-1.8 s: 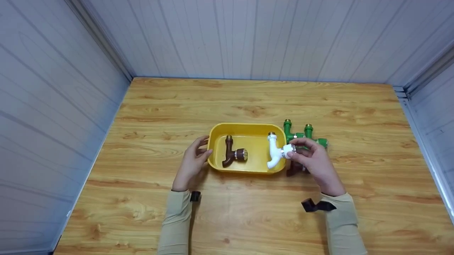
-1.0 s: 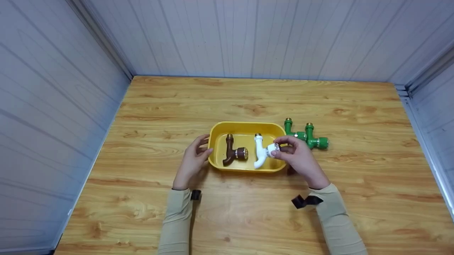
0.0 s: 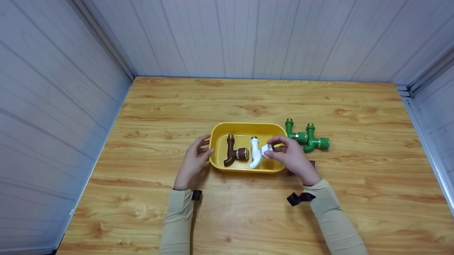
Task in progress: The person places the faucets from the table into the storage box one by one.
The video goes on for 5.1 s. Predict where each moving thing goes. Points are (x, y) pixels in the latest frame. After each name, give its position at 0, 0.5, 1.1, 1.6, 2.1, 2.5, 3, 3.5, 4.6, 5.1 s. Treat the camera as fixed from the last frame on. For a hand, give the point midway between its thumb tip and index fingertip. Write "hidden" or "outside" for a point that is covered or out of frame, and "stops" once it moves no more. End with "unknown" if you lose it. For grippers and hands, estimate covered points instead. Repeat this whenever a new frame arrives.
white faucet: (258, 152) (257, 153) (256, 154) (255, 155) (254, 155) (251, 155) stops
right hand: (264, 147) (261, 148) (259, 149) (258, 149) (258, 149) (257, 149) (255, 143) (257, 140) (263, 137) (271, 136)

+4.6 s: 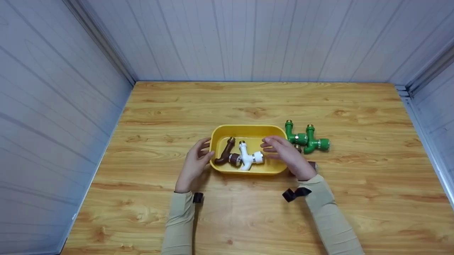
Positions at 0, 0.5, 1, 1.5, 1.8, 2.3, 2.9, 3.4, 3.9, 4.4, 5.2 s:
right hand: (263, 138) (271, 138) (279, 136) (289, 134) (293, 135) (300, 135) (310, 135) (315, 135) (326, 135) (332, 136) (336, 137)

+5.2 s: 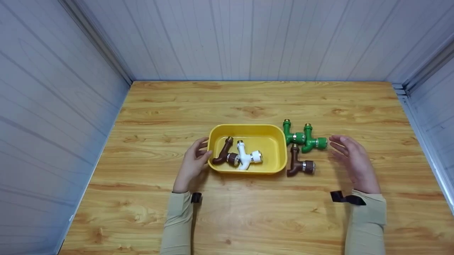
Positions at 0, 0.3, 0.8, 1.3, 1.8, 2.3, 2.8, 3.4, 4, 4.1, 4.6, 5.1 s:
right hand: (334, 136) (333, 135) (331, 136) (330, 134) (329, 133) (327, 134) (326, 135) (323, 138) stops

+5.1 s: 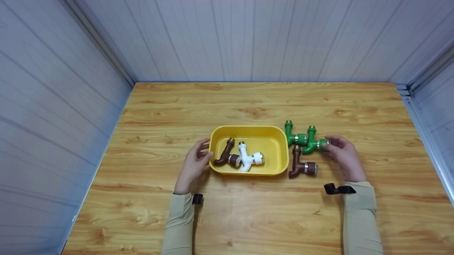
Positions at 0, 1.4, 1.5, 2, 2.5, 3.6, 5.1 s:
green faucet: (314, 144) (319, 143) (319, 143) (320, 140) (318, 138) (301, 140) (277, 146)
right hand: (322, 139) (328, 140) (328, 140) (328, 137) (328, 135) (312, 137) (287, 142)

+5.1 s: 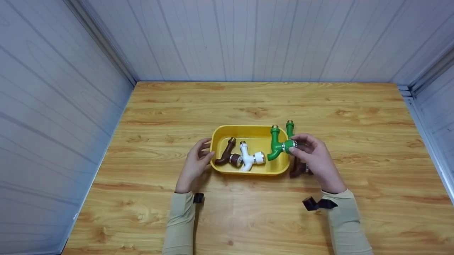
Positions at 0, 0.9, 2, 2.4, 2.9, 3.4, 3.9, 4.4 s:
green faucet: (278, 146) (263, 152) (248, 157) (246, 157) (245, 156) (242, 156) (240, 156) (239, 156)
right hand: (288, 142) (273, 147) (256, 152) (254, 151) (252, 151) (249, 151) (247, 152) (245, 153)

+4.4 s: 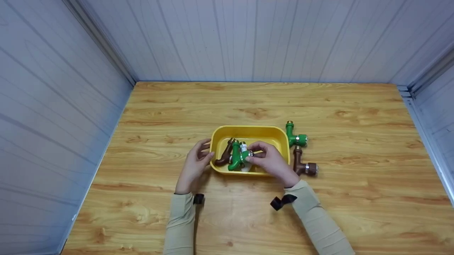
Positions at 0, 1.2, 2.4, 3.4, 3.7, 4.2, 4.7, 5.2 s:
right hand: (245, 154) (245, 151) (250, 147) (258, 146) (263, 145) (269, 144) (277, 142) (283, 143)

